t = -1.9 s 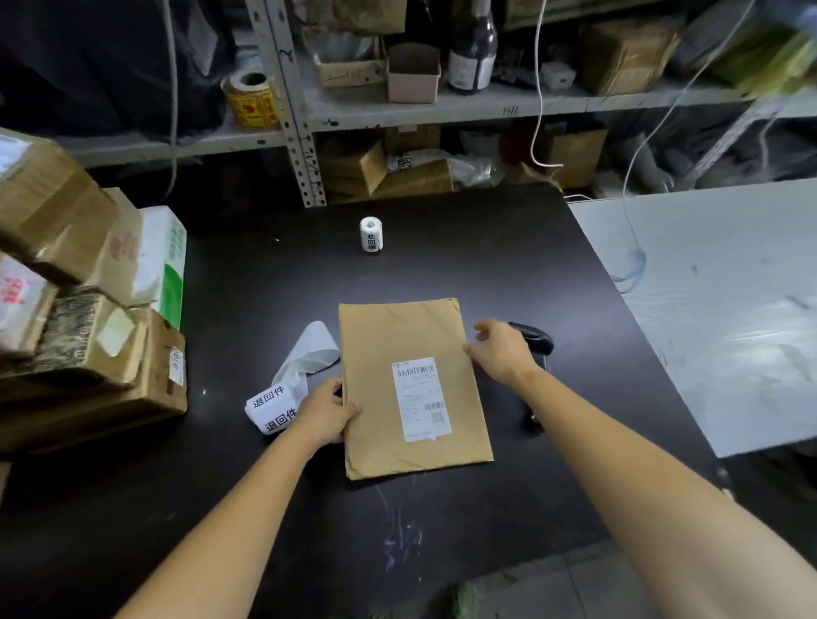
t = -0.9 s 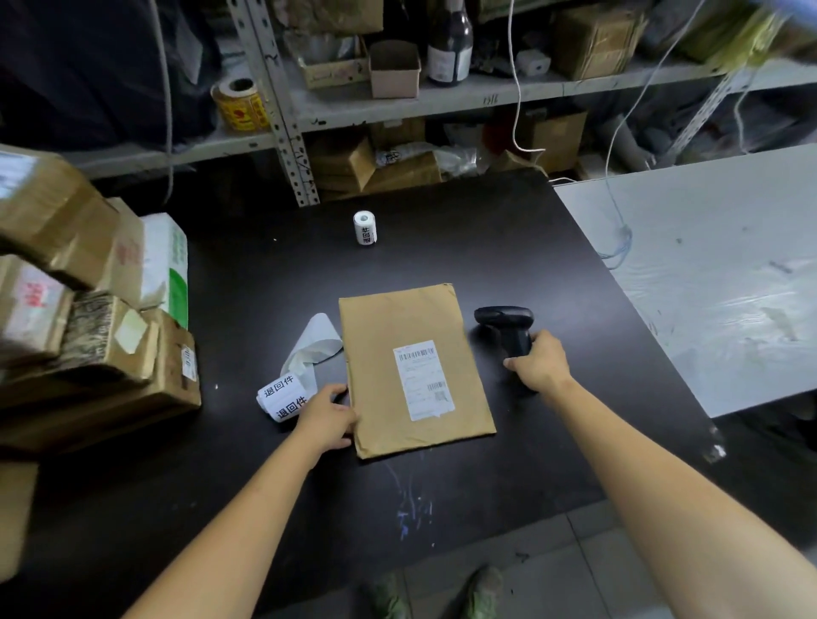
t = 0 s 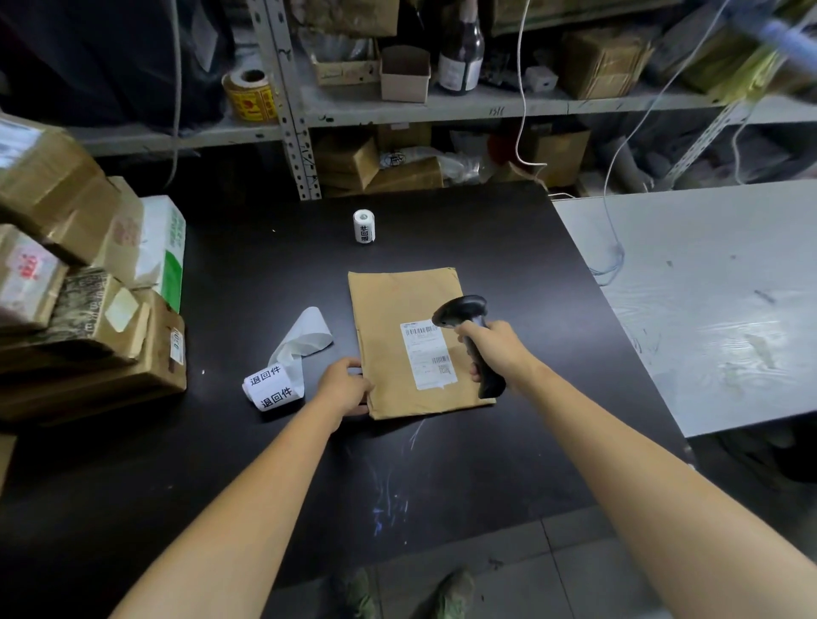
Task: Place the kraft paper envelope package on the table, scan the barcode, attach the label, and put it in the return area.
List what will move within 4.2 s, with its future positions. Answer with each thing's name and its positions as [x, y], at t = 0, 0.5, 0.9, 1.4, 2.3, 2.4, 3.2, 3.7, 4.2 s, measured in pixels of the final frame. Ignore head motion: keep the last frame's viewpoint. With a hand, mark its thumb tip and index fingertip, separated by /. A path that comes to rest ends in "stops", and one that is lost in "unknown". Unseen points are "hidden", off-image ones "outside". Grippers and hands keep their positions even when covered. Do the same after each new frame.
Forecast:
kraft paper envelope: [416, 342] [412, 339] [404, 351] [402, 357] [377, 353] stops
black barcode scanner: [474, 342] [468, 329] [505, 365] [515, 365] [519, 359] stops
strip of white return labels: [286, 364] [286, 364] [286, 364] [286, 364] [286, 364] [283, 370] [281, 365] [271, 382] [278, 352]
white return sticker: hidden hidden hidden hidden hidden hidden [266, 377] [264, 358] [341, 319]
left hand: [367, 386]/[365, 368] [363, 379]/[362, 361] [342, 395]/[347, 375] [337, 391]/[341, 379] [235, 404]/[230, 409] [251, 400]/[245, 403] [251, 384]/[254, 375] [238, 381]/[245, 368] [236, 366]/[227, 352]
right hand: [458, 333]/[466, 344] [449, 315]/[458, 328] [494, 350]/[500, 366] [519, 362]/[533, 368] [286, 382]/[300, 369] [284, 383]/[297, 374] [249, 368]/[251, 371] [271, 349]/[266, 358] [351, 308]/[347, 313]

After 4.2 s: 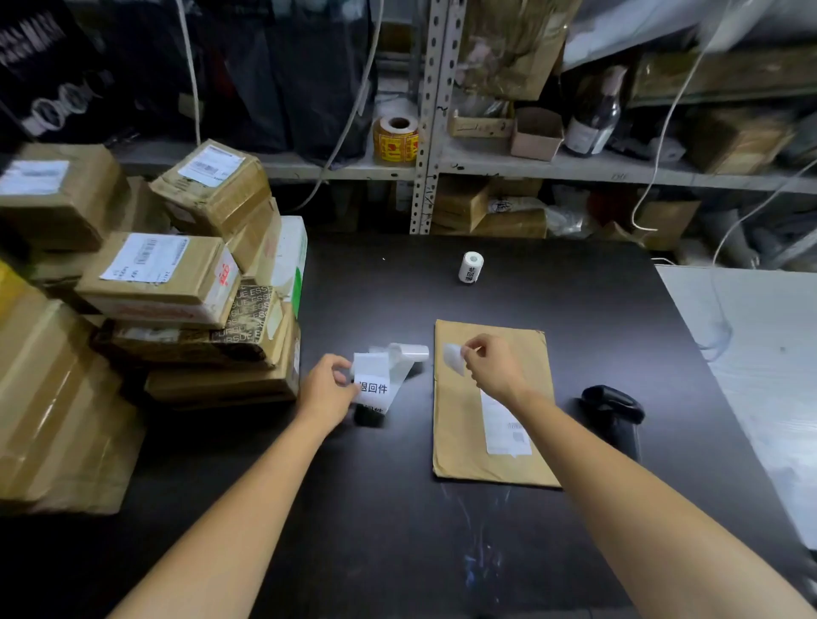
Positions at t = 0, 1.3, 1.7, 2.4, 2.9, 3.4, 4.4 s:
kraft paper envelope: [493, 406] [505, 399] [505, 397] [506, 396] [497, 396] [486, 395] outside
white return sticker: [456, 357] [525, 364] [515, 356] [518, 362] [513, 363] [508, 354] outside
left hand: [355, 386]/[349, 372] [442, 416]/[438, 402] [449, 413]/[442, 401] [449, 413]/[442, 400] [443, 413]/[440, 396] [426, 414]/[425, 393] outside
right hand: [470, 349]/[463, 353] [538, 358]/[536, 359] [524, 361]/[526, 362] [523, 365]/[539, 369] [531, 369]/[548, 372] [529, 369]/[544, 358] outside

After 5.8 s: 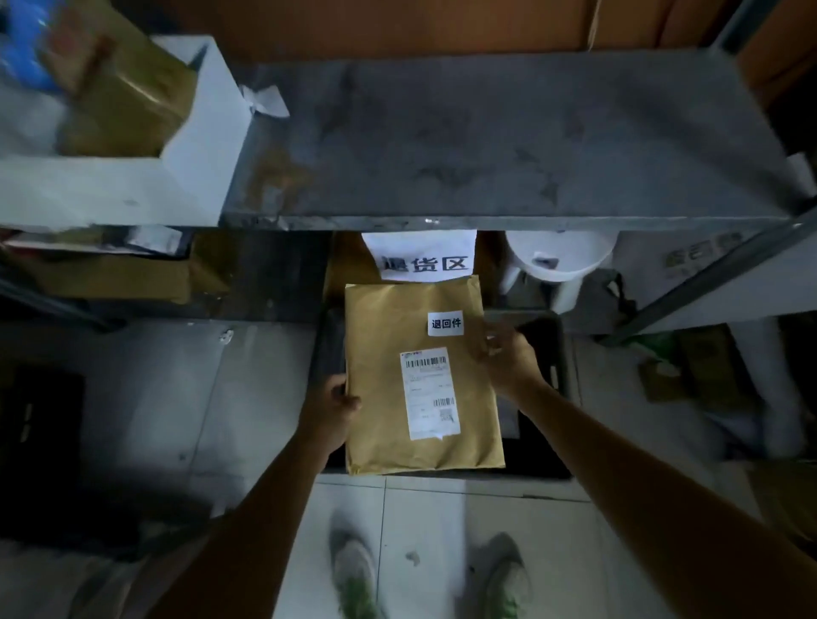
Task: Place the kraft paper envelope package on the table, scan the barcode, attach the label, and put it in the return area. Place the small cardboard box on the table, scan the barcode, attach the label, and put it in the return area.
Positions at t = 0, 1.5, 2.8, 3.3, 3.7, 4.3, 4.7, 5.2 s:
kraft paper envelope: [420, 375] [387, 370] hidden hidden hidden hidden hidden hidden
white return sticker: [446, 324] [407, 339] hidden hidden hidden hidden hidden hidden
left hand: [364, 399]/[355, 380] [370, 274]/[367, 262] unknown
right hand: [472, 343]/[475, 328] [505, 274]/[514, 266] unknown

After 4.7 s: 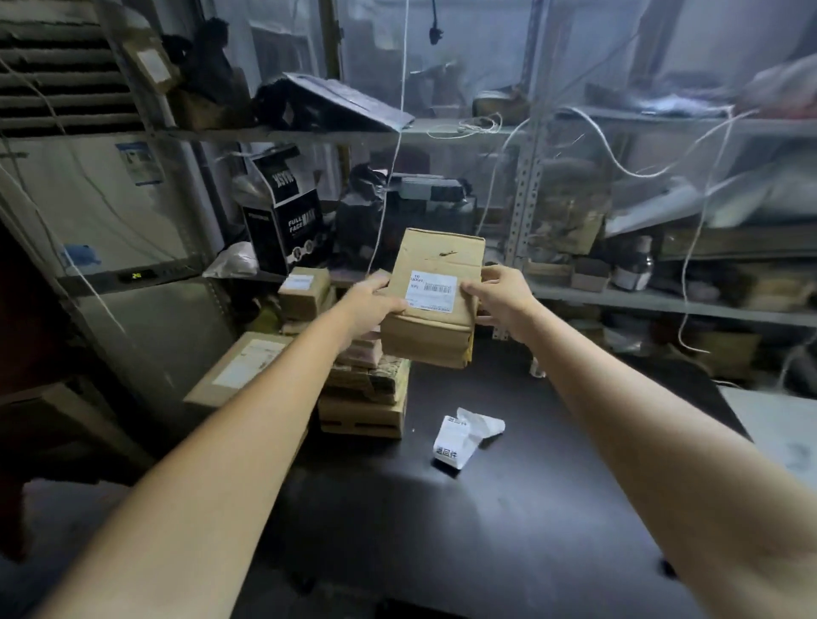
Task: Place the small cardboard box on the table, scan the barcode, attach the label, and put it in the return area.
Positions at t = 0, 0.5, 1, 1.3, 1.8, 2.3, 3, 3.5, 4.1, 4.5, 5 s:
black barcode scanner: [668, 567] [668, 567] [668, 567] [668, 567] [668, 567] [672, 499] [644, 434] [616, 421] [627, 423] [630, 423] [667, 499]
small cardboard box: [434, 295] [539, 370] [558, 423] [559, 436] [561, 433] [560, 434] [566, 425] stops
left hand: [406, 303]/[402, 283] [516, 377]/[508, 352] [535, 429]/[524, 402] [538, 444]/[528, 419] [541, 443]/[529, 417] [542, 444]/[530, 421] [548, 435]/[532, 415] stops
right hand: [461, 281]/[468, 274] [567, 362]/[572, 354] [583, 418]/[588, 411] [586, 433]/[585, 424] [600, 429]/[608, 422] [670, 517]/[698, 520] [633, 438]/[637, 436] [595, 406]/[599, 416] [606, 408]/[606, 419] [609, 409]/[611, 419] [653, 495]/[658, 500]

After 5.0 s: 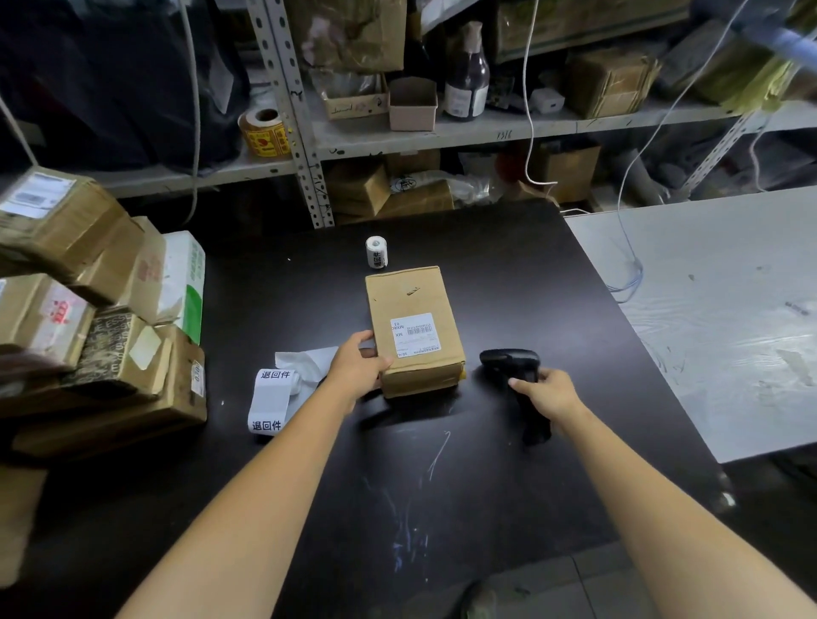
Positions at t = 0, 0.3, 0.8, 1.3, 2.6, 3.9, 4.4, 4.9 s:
strip of white return labels: [282, 389] [282, 389] [282, 389] [282, 389] [289, 397] [292, 362] [275, 373] [275, 373]
white return sticker: hidden hidden hidden hidden [276, 382] [373, 304] [429, 298] [425, 283]
left hand: [392, 359]/[375, 335] [390, 359]/[374, 335] [305, 358]/[311, 337] [227, 440]/[222, 425] [266, 387]/[269, 380] [267, 348]/[248, 323] [372, 341]/[362, 328] [384, 342]/[366, 323]
right hand: [510, 384]/[516, 386] [520, 375]/[542, 391] [442, 314]/[447, 304] [288, 401]/[300, 399] [264, 377]/[271, 380] [375, 295]/[369, 302] [436, 303]/[436, 284] [434, 282]/[430, 287]

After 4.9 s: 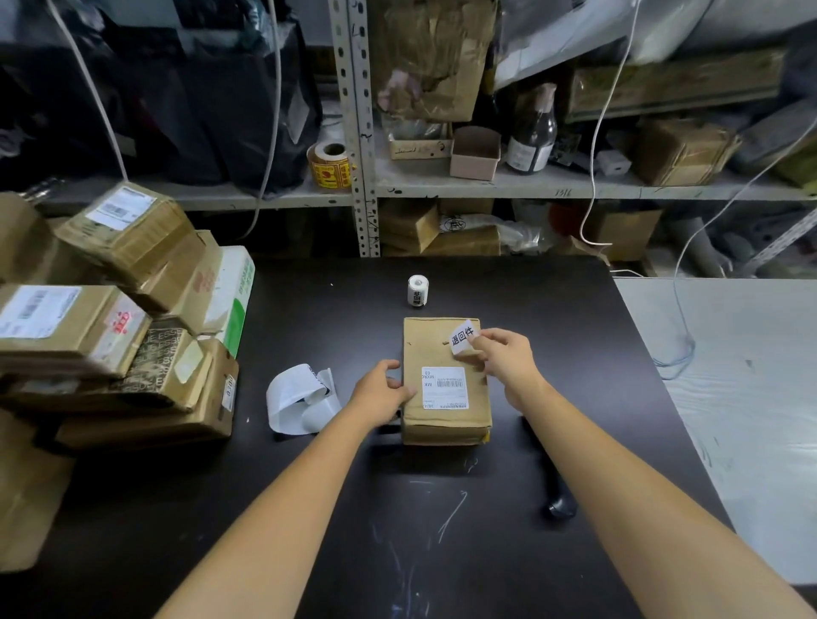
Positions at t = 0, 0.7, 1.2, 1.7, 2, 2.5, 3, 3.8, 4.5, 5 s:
small cardboard box: [446, 380] [447, 380] [447, 381] [431, 367] [334, 402] outside hidden hidden outside outside
white return sticker: [463, 337] [459, 353] [460, 353] [446, 340] [342, 361] outside hidden hidden outside outside
left hand: [413, 389]/[398, 365] [420, 396]/[406, 366] [418, 397]/[405, 367] [405, 393]/[386, 358] [305, 453]/[266, 408] outside unknown
right hand: [473, 337]/[468, 341] [460, 356]/[471, 360] [469, 353]/[486, 349] [463, 340]/[463, 330] [366, 361]/[364, 340] outside unknown

